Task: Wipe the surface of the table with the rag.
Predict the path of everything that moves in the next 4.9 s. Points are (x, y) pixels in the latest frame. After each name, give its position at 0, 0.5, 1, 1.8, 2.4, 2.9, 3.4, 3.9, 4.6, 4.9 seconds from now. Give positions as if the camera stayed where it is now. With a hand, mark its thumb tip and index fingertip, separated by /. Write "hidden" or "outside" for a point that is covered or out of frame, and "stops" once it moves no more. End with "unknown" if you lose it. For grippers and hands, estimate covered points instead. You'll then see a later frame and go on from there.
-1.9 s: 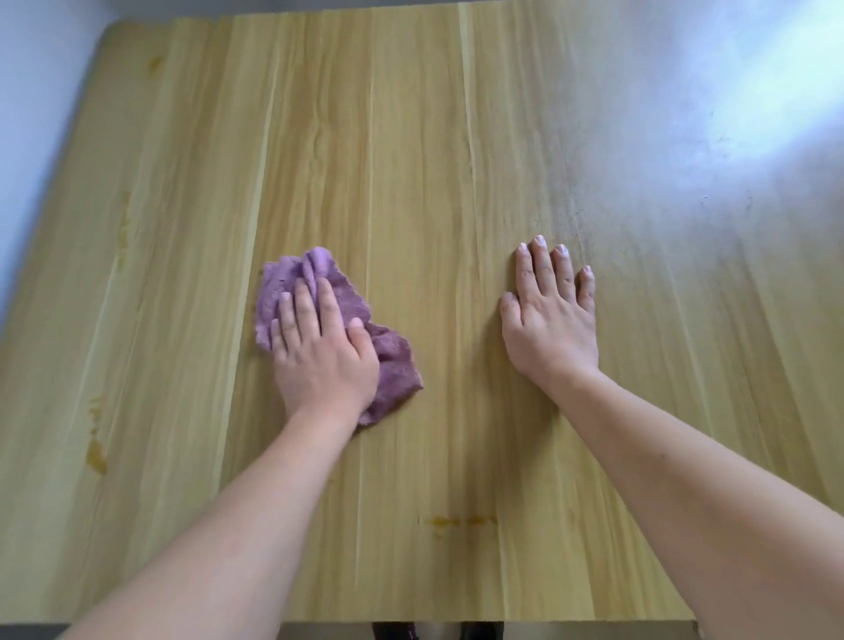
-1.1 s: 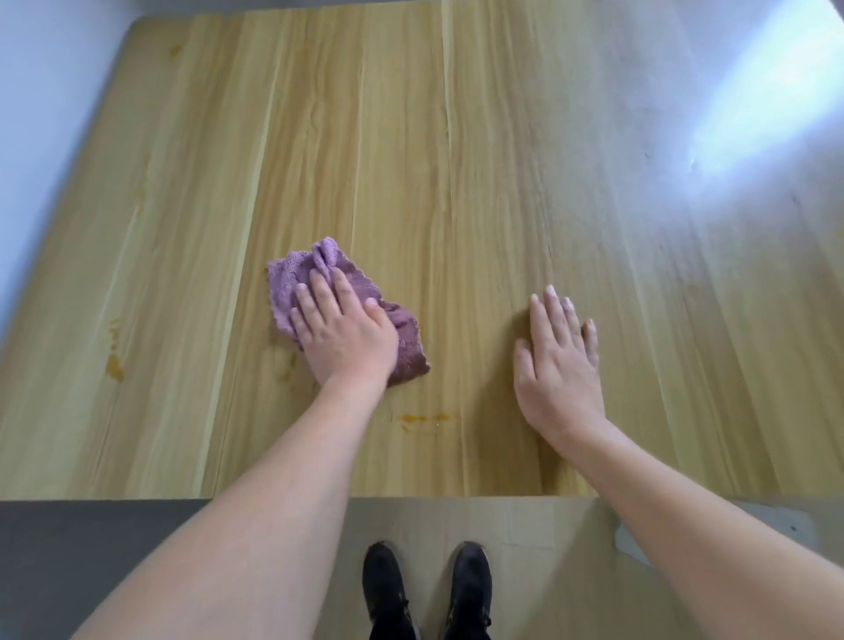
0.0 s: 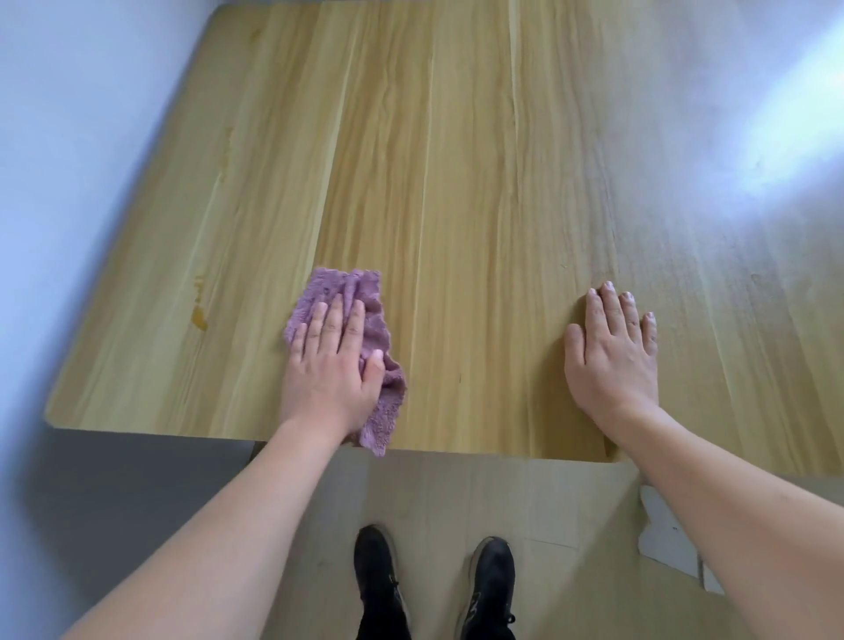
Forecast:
purple rag: (348, 352) (347, 353) (155, 342) (252, 304) (275, 283) (243, 250) (184, 246) (214, 225) (201, 167) (300, 153)
left hand: (371, 351)/(349, 303) (367, 367)/(363, 316) (186, 328)/(150, 306) (287, 300)/(263, 263) (299, 283)/(293, 243) (274, 242)/(263, 206) (200, 234)/(176, 206) (229, 215)/(218, 191) (225, 157)/(208, 136) (312, 154)/(318, 127)
right hand: (579, 324)/(598, 287) (413, 276)/(426, 235) (382, 283)/(401, 245) (369, 243)/(399, 209) (369, 244)/(398, 210) (369, 243)/(396, 209) (365, 240)/(397, 208) (361, 183)/(384, 165) (362, 144)/(383, 114) (362, 144)/(384, 117)

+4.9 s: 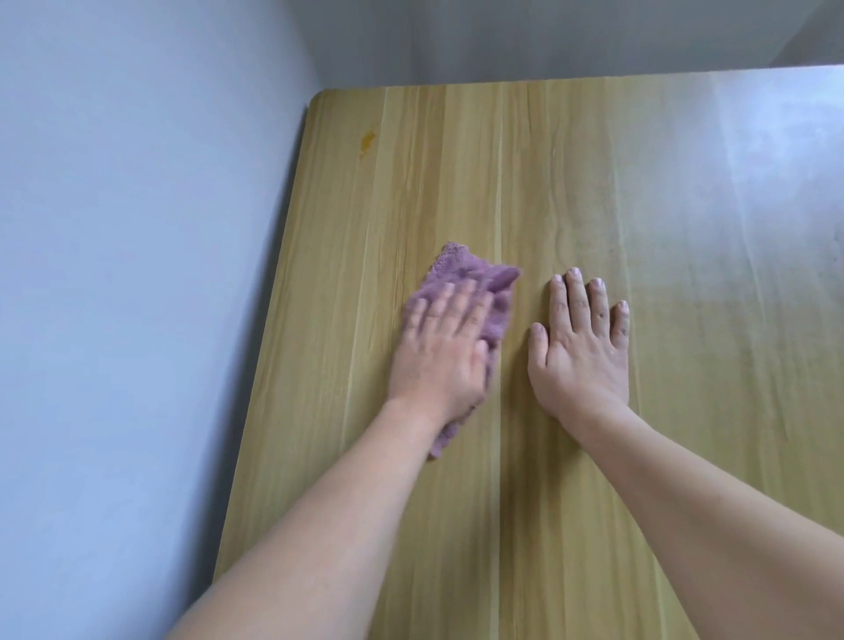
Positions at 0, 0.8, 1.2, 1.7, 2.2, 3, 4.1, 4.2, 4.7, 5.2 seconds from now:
purple rag: (456, 333) (342, 288) (352, 261) (370, 225) (373, 200) (470, 135) (392, 130) (446, 133) (356, 143) (366, 149)
left hand: (476, 342)/(475, 292) (377, 267)/(351, 230) (373, 241)/(349, 207) (389, 210)/(371, 173) (393, 182)/(374, 146) (505, 153)/(520, 118) (420, 119)/(407, 91) (470, 130)/(471, 99) (385, 126)/(349, 116) (390, 164)/(374, 148)
right hand: (544, 326)/(568, 280) (522, 204)/(545, 163) stops

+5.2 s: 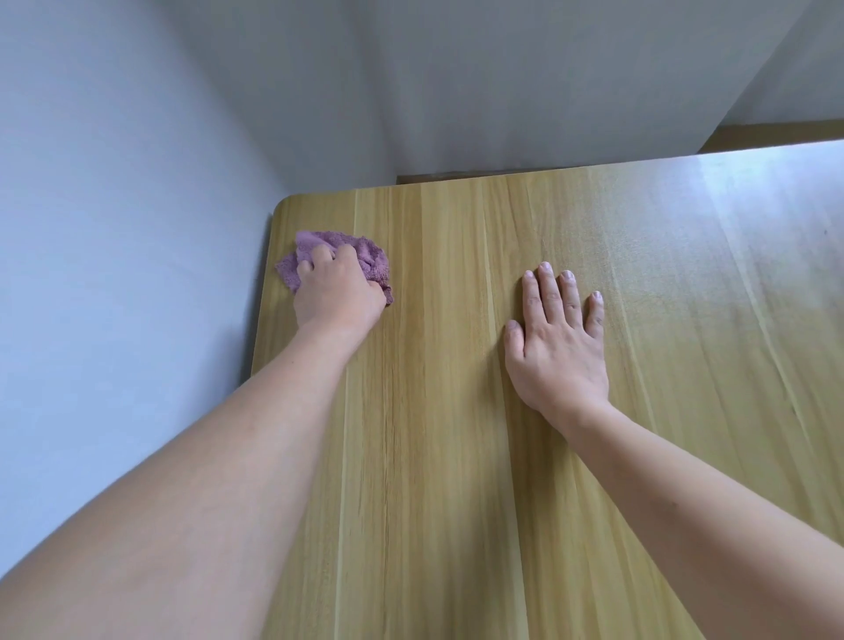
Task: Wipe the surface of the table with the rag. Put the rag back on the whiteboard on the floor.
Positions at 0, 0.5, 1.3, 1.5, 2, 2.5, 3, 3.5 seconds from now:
purple rag: (338, 267) (403, 358) outside outside hidden hidden outside outside
left hand: (365, 282)/(347, 262) (390, 381)/(411, 354) outside outside unknown
right hand: (519, 321)/(536, 273) (539, 367)/(542, 314) outside outside unknown

